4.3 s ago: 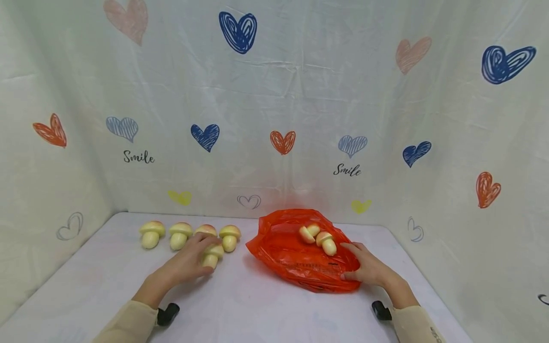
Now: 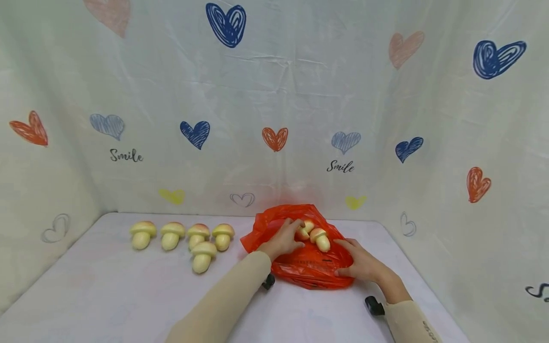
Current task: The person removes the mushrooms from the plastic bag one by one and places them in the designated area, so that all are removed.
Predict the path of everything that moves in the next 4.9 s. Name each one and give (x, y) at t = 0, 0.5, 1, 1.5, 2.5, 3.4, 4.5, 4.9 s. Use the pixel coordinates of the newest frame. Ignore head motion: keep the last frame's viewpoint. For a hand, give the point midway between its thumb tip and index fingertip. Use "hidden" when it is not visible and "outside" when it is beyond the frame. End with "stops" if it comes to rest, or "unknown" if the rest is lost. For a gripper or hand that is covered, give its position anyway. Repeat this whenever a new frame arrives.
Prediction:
cream mushroom with reddish cap: (305, 230) (304, 231) (304, 231) (304, 233) (302, 237) (304, 238) (300, 241) (301, 241)

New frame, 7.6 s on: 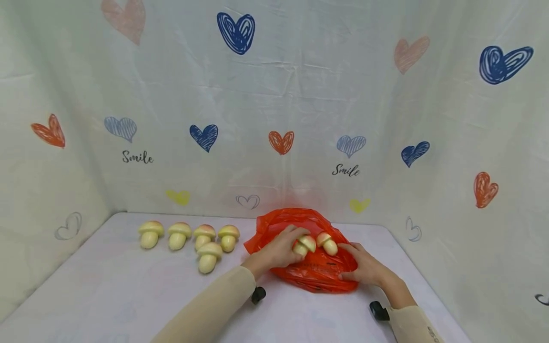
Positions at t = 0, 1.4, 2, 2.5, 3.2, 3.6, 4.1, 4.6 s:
cream mushroom with reddish cap: (305, 246) (271, 264) (254, 259) (231, 254) (202, 247) (192, 245) (183, 247) (181, 248)
left hand: (306, 248) (271, 266) (253, 262) (229, 257) (196, 249) (188, 248) (179, 247) (178, 249)

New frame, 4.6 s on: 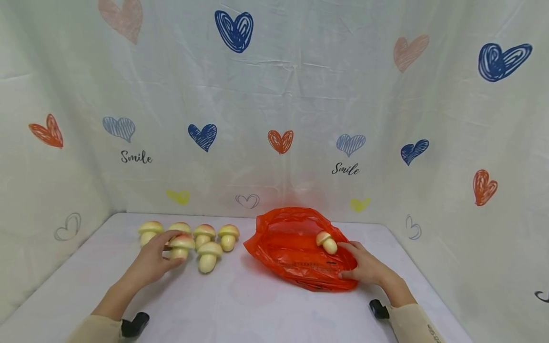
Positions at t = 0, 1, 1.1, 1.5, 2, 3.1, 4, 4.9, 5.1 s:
left hand: (177, 249) (179, 255) (178, 256) (179, 257) (177, 254) (204, 254) (256, 267) (295, 251) (304, 247)

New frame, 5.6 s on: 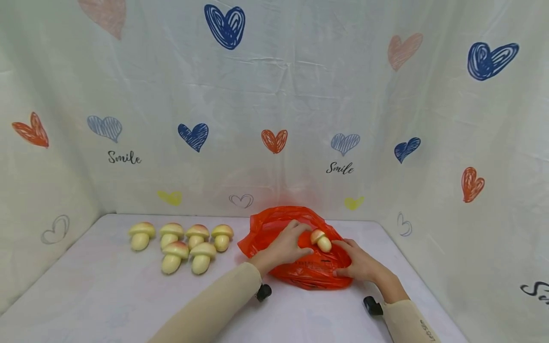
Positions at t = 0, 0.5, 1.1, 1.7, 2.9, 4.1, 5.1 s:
left hand: (311, 243) (313, 241) (316, 240) (317, 238) (318, 240) (314, 242) (322, 249)

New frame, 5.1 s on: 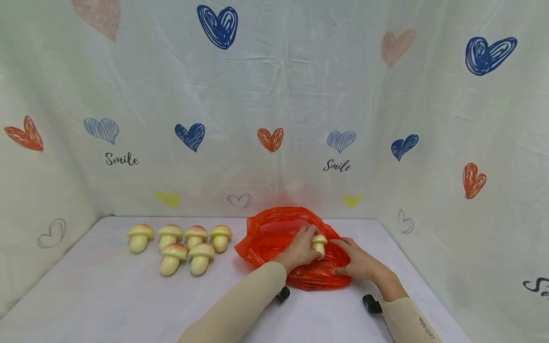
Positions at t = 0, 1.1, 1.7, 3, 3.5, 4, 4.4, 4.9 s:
cream mushroom with reddish cap: (319, 245) (320, 245) (319, 244) (305, 251) (289, 257) (268, 258) (254, 256) (238, 259)
left hand: (321, 247) (323, 249) (322, 247) (308, 254) (292, 259) (269, 260) (255, 260) (237, 262)

